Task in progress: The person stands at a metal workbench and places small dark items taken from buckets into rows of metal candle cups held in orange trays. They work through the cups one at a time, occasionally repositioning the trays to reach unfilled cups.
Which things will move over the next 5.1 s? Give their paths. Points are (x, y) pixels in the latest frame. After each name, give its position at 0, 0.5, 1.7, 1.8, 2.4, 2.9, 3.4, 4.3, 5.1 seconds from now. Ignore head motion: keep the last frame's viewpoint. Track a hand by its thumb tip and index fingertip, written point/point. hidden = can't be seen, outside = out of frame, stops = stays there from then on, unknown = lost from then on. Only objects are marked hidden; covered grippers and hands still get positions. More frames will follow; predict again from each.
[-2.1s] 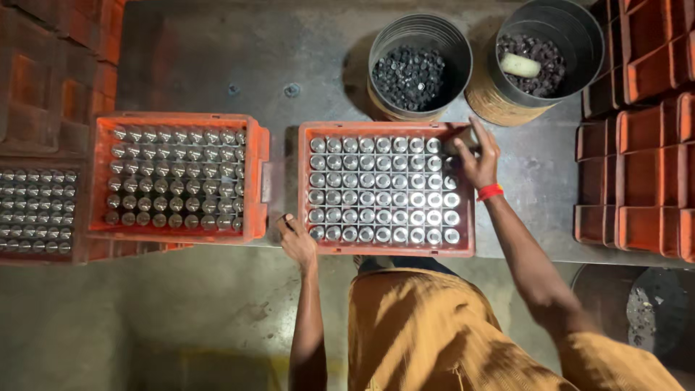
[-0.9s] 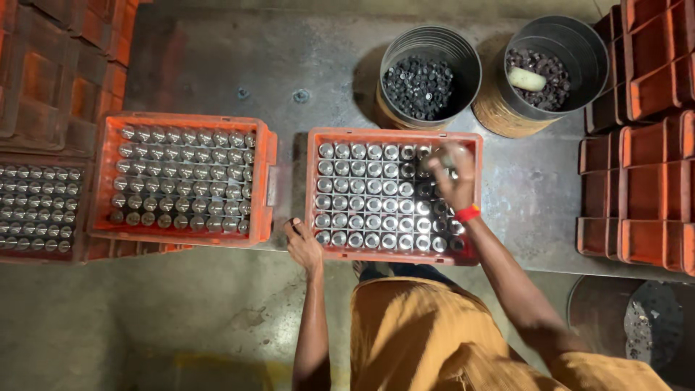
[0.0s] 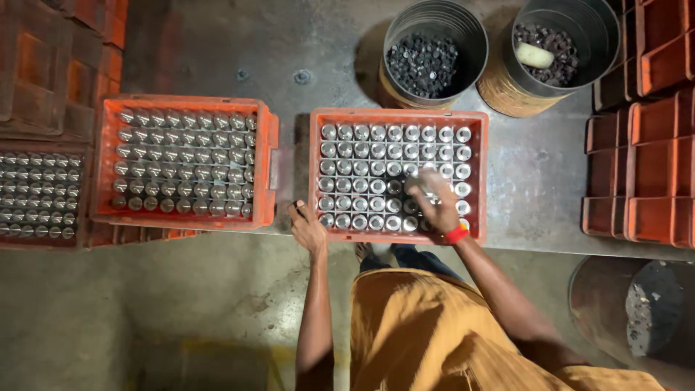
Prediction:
pale cylindrical tapping rod: (424, 186) (436, 196) (423, 216) (405, 217) (387, 198) (400, 177) (411, 177) (403, 143) (406, 134)
left hand: (299, 202)/(299, 205) (301, 200)/(301, 204) (308, 196)/(306, 200) (309, 197)/(306, 201) (310, 199)/(307, 200) (307, 201)/(303, 202) (318, 203)/(311, 202) stops
right hand: (416, 188)/(425, 167) (425, 204)/(436, 185) (413, 226)/(423, 209) (398, 226)/(404, 208) (384, 201)/(387, 180) (391, 187)/(399, 167) (406, 181)/(416, 160) (394, 147)/(403, 126) (407, 128)/(416, 104)

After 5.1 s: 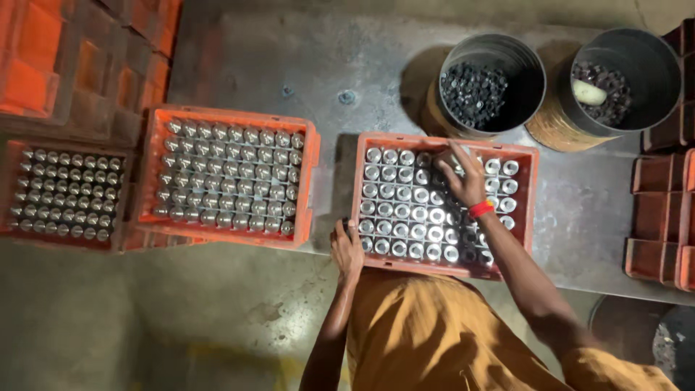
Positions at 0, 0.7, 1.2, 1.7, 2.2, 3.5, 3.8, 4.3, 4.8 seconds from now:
pale cylindrical tapping rod: (451, 162) (421, 147) (396, 171) (414, 176) (422, 193) (389, 245) (411, 246) (386, 220) (390, 223)
right hand: (451, 156)/(465, 133) (407, 153)/(416, 130) (393, 171)/(399, 150) (405, 184)/(415, 170) (413, 203)/(426, 185) (389, 257)/(387, 238) (410, 256)/(411, 240) (382, 228)/(384, 207) (388, 236)/(392, 220)

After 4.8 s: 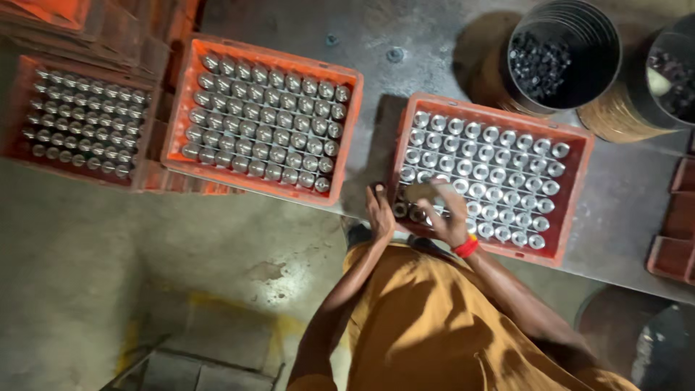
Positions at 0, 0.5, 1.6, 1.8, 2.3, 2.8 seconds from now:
pale cylindrical tapping rod: (425, 192) (420, 172) (450, 118) (429, 136) (456, 147) (385, 215)
left hand: (378, 179)/(369, 176) (380, 183)/(379, 182) (390, 188)/(386, 184) (391, 188)/(385, 183) (407, 194)/(382, 177) (398, 202)/(389, 202)
right hand: (420, 205)/(428, 189) (417, 172)/(423, 154) (443, 122)/(462, 99) (428, 133)/(440, 110) (450, 148)/(471, 119) (420, 128)/(428, 107)

